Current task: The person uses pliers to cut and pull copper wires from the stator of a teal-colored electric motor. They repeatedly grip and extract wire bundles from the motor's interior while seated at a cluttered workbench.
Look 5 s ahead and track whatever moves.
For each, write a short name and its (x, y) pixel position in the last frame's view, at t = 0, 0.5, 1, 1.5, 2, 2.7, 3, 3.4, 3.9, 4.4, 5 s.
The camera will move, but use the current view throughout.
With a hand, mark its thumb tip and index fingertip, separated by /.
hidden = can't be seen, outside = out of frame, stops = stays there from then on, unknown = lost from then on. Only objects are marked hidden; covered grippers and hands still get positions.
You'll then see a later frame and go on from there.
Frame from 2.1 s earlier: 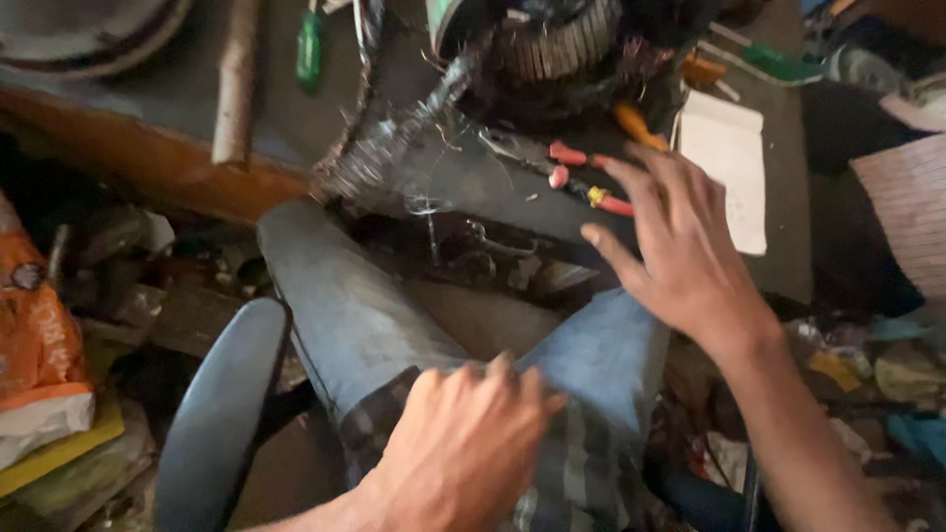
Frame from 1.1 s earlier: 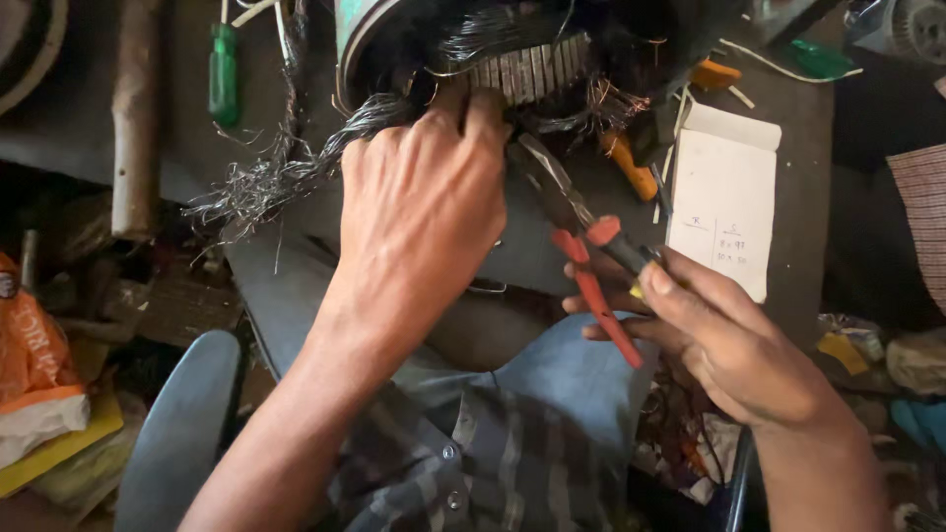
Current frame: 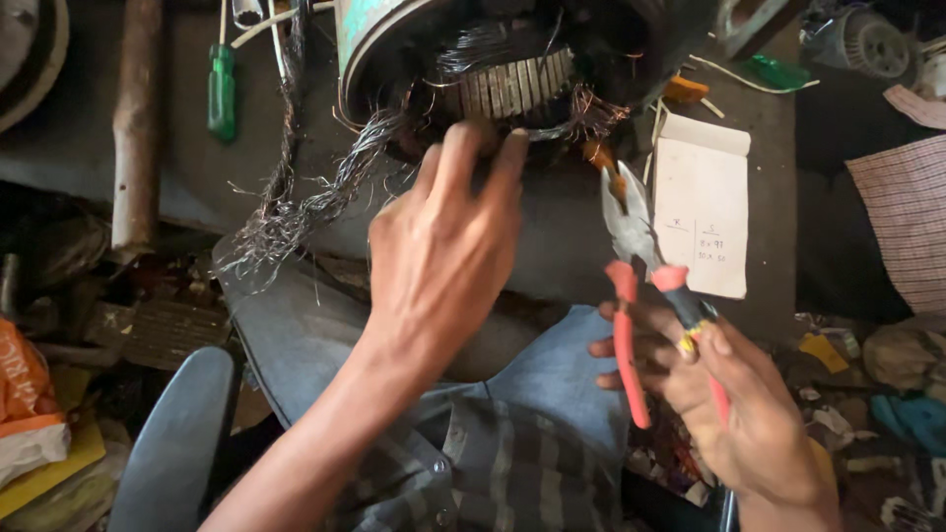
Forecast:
red-handled pliers: (645, 275) (639, 305) (623, 316) (589, 244) (568, 219) (574, 208) (577, 215) (578, 213) (569, 210) (569, 207) (558, 293)
left hand: (507, 187)/(518, 124) (505, 153)/(517, 133) (538, 189)/(546, 157) (504, 166)/(521, 110) (483, 167)/(487, 122) (487, 169)/(491, 111) (481, 174)/(489, 109) (487, 168)/(489, 117) (479, 171)/(487, 118) (477, 177)/(493, 118) (489, 161)/(506, 105)
right hand: (714, 328)/(641, 279) (705, 355)/(646, 312) (686, 361)/(629, 327) (665, 282)/(602, 230) (655, 250)/(609, 271) (657, 231)/(587, 233) (655, 243)/(587, 236) (614, 253)/(576, 257) (578, 278)/(606, 273) (640, 232)/(573, 240) (570, 353)/(595, 319)

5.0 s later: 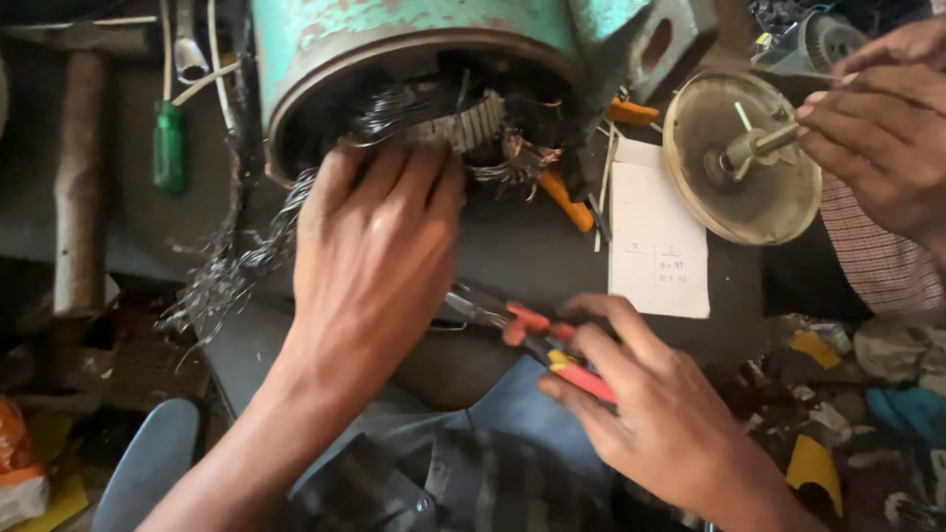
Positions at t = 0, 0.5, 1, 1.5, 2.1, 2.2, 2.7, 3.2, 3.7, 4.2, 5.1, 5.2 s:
red-handled pliers: (523, 327) (482, 247) (492, 244) stops
green-handled screwdriver: (168, 140) (168, 140) (168, 140) (168, 140) (168, 140) (168, 140) (168, 140) (168, 140) (168, 140) (206, 135) (545, 380) (599, 350)
left hand: (433, 213)/(441, 158) (443, 234)/(454, 159) (437, 206)/(423, 194) (436, 213)/(421, 224) (445, 285)/(418, 247) (453, 247)/(453, 202) (161, 274)/(162, 264) (42, 369)/(55, 346) (36, 288)/(33, 270) (177, 149)/(139, 119) (497, 434)/(464, 386) (479, 362)/(452, 308)
right hand: (542, 385)/(565, 345) (498, 314)/(522, 274) (666, 326)/(698, 308) (832, 184)/(794, 139) (827, 184)/(800, 134) (828, 182)/(806, 127) (801, 191)/(779, 139) (774, 225)/(752, 175) (680, 241)/(668, 204) (726, 146)/(716, 111) (522, 361)/(504, 321) (562, 337)/(552, 277)

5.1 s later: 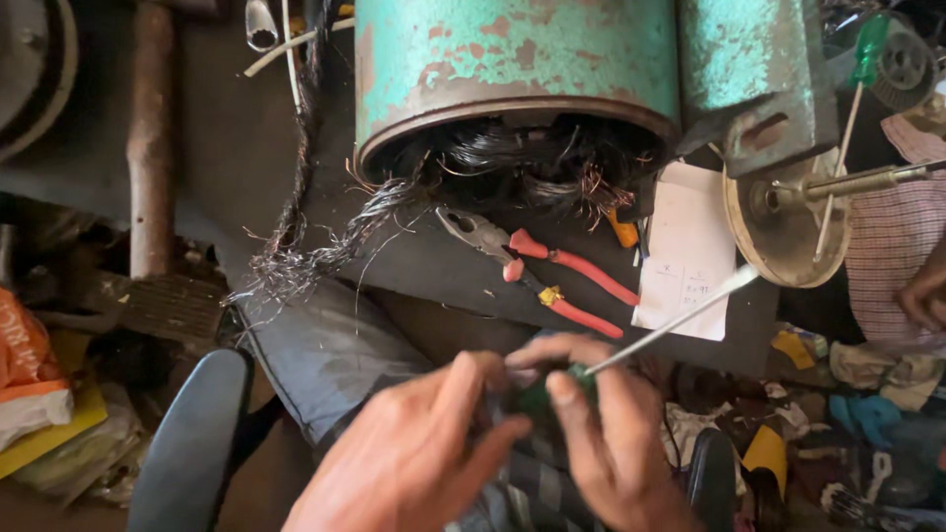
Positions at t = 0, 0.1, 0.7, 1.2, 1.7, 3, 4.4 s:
green-handled screwdriver: (554, 387) (603, 365) (677, 299) (672, 324) (663, 305) (682, 290) (594, 281)
left hand: (513, 435)/(488, 389) (508, 374)/(490, 321) (513, 230)/(468, 190) (503, 225)/(484, 210) (488, 235)/(474, 217) (493, 229)/(478, 216) (516, 210)/(489, 188)
right hand: (545, 377)/(532, 337) (577, 354)/(578, 300) (625, 303)/(611, 255) (623, 300)/(623, 262) (607, 276)/(612, 248) (631, 281)/(616, 246) (570, 257)/(581, 240)

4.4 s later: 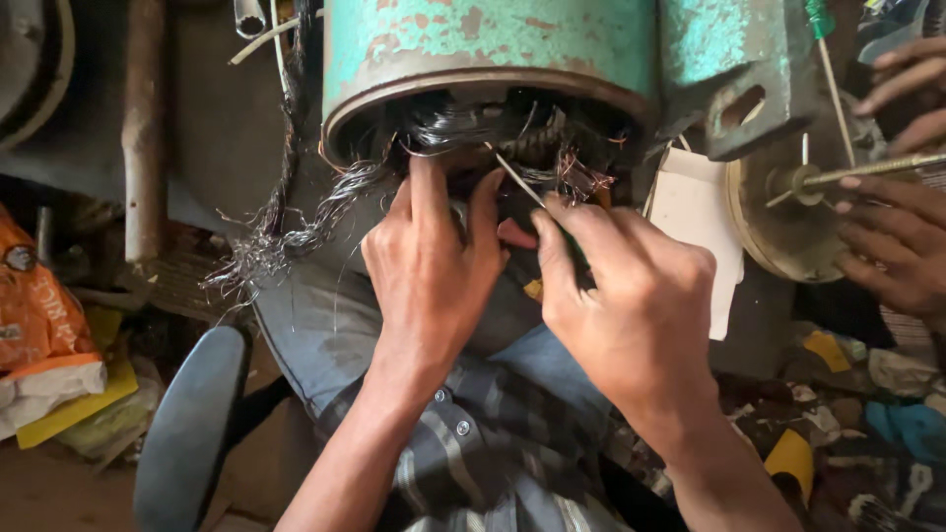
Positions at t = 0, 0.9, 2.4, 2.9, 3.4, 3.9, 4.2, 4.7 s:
red-handled pliers: (514, 244) (514, 244) (561, 258) (549, 241) (531, 258) (519, 262) (502, 251) (498, 261)
green-handled screwdriver: (579, 251) (751, 309) (663, 238) stops
left hand: (490, 175)/(460, 151) (494, 163)/(459, 137) (471, 186)/(443, 176) (463, 186)/(439, 173) (437, 253)/(429, 235) (594, 36)/outside (587, 24)/outside outside
right hand: (546, 223)/(555, 203) (713, 278)/(728, 267) (631, 363)/(580, 250) (613, 336)/(559, 255) (551, 348)/(526, 273) (527, 370)/(501, 292) (493, 346)/(482, 267) (485, 330)/(495, 305)

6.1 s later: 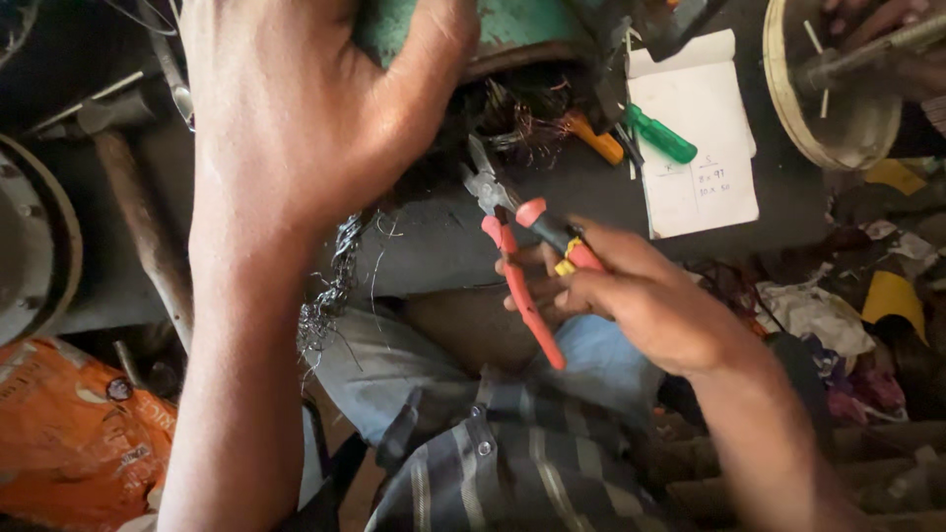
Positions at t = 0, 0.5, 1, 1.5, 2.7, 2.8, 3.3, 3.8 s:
red-handled pliers: (514, 222) (504, 226) (487, 220) (479, 239) (482, 228) (486, 227) (483, 238) (488, 225)
left hand: (420, 16)/(415, 8) (422, 15)/outside (453, 9)/outside (455, 0)/outside outside outside (440, 1)/outside (437, 14)/outside
right hand: (566, 275)/(515, 222) (555, 287)/(503, 244) (518, 294)/(480, 247) (524, 326)/(478, 273) (527, 303)/(474, 236) (524, 303)/(478, 247) (485, 291)/(497, 265) (514, 292)/(509, 242)

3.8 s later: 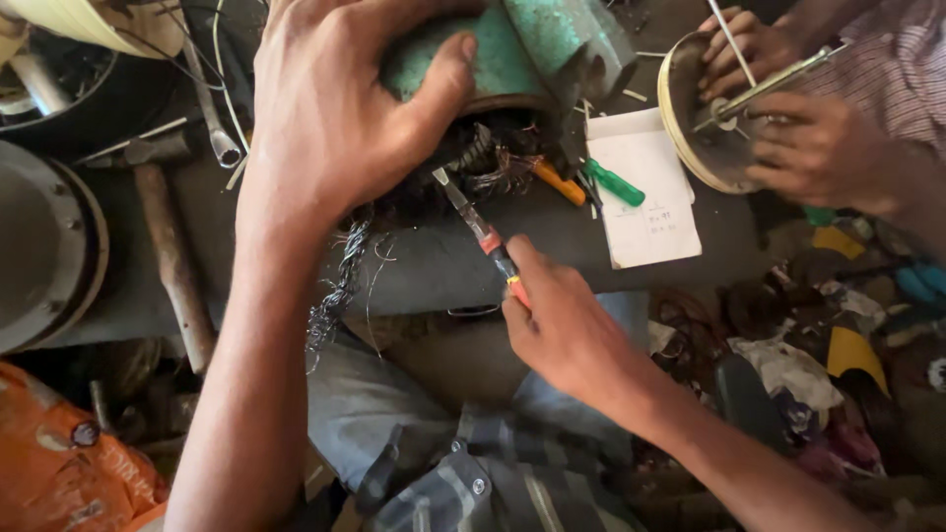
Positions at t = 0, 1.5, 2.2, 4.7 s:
red-handled pliers: (491, 242) (489, 241) (484, 252) (508, 258)
left hand: (463, 56)/outside (462, 66)/outside (462, 60)/outside (445, 82)/(431, 44)
right hand: (513, 302)/(509, 258) (518, 303)/(496, 271) (491, 302)/(493, 263) (544, 302)/(506, 260)

